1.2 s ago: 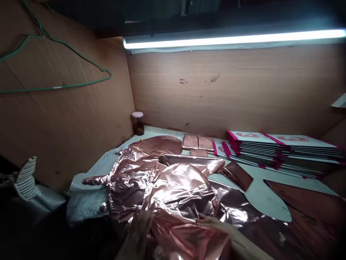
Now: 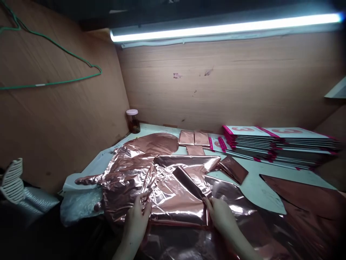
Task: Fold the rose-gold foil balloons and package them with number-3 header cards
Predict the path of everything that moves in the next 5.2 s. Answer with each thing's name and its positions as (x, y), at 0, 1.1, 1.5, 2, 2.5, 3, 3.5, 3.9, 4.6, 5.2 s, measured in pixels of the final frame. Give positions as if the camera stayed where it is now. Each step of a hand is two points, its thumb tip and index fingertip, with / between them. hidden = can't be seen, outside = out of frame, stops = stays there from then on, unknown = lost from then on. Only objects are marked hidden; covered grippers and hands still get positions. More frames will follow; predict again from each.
rose-gold foil balloon: (178, 191) (181, 190) (185, 189) (184, 189) (181, 207) (188, 203) (189, 202) (190, 205) (202, 211) (197, 222)
left hand: (148, 201)/(146, 195) (184, 217)/(185, 198) (204, 225)/(207, 198) (197, 209)/(196, 184) outside/(159, 213) (156, 197)/(149, 208) (182, 222)/(186, 203) (180, 223)/(185, 202) (183, 228)/(182, 223) (171, 217)/(176, 200)
right hand: (205, 196)/(208, 210) (215, 225)/(200, 210) (222, 218)/(219, 208) (218, 226)/(205, 215) (222, 230)/(210, 224) (218, 218)/(217, 218) (212, 199)/(214, 204) (203, 231)/(201, 206) (190, 216)/(180, 211) (192, 229)/(182, 226)

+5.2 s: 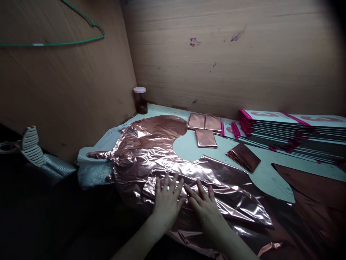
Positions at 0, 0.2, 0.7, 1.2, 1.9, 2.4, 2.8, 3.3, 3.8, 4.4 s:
rose-gold foil balloon: (201, 199) (193, 196) (182, 196) (183, 200) (180, 185) (180, 188) (187, 205) (192, 198) (189, 188) (191, 184)
left hand: (176, 193)/(182, 178) (155, 189)/(154, 174) (183, 183)/(178, 172) (174, 228)/(184, 209) (173, 211)/(171, 209) (168, 203)/(170, 187) (174, 239)/(186, 212) (183, 207)/(189, 199) (178, 189)/(178, 179) (196, 192)/(194, 174)
right hand: (195, 204)/(186, 200) (197, 204)/(188, 204) (193, 240)/(182, 222) (206, 217)/(190, 204) (193, 198)/(195, 208) (192, 192)/(191, 187) (195, 244)/(187, 209) (206, 224)/(200, 211) (201, 182)/(199, 185) (196, 172)/(198, 177)

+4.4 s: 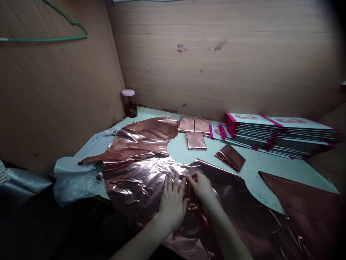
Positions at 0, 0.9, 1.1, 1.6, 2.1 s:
rose-gold foil balloon: (182, 189) (180, 189) (180, 190) (178, 191) (173, 193)
left hand: (188, 197)/(185, 178) (190, 200)/(188, 178) (189, 201)/(189, 179) (187, 205)/(182, 181) (169, 191)/(170, 175)
right hand: (187, 176)/(189, 181) (188, 173)/(188, 176) (190, 172)/(188, 175) (178, 185)/(179, 170) (170, 228)/(170, 182)

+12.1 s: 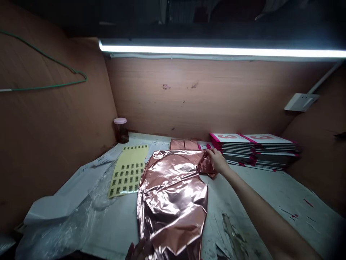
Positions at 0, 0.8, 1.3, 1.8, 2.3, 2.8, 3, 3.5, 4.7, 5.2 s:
rose-gold foil balloon: (173, 199) (173, 196) (174, 207) (172, 219) (169, 222) (166, 231) (170, 233) (175, 229) (171, 206) (173, 208)
right hand: (207, 157)/(204, 151) (203, 149)/(201, 145) outside/(179, 234) outside outside/(178, 248) (201, 252)/(185, 242) outside/(190, 250) outside (203, 216)/(206, 223) (211, 159)/(215, 161)

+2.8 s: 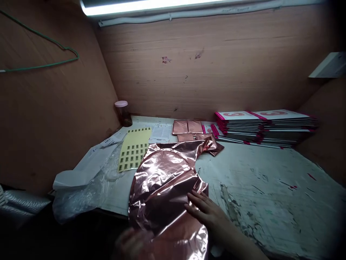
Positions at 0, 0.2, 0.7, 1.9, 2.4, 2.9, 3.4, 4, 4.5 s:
rose-gold foil balloon: (169, 196) (171, 198) (175, 194) (173, 178) (175, 180) (177, 179) (176, 178) (181, 183) (182, 188)
right hand: (198, 211)/(185, 204) (201, 220)/(188, 210) (204, 236)/(194, 216) (203, 186)/(205, 191) (214, 137)/(218, 139) (216, 142)/(217, 142) (187, 204)/(183, 181) (207, 207)/(199, 210) (202, 187)/(207, 194)

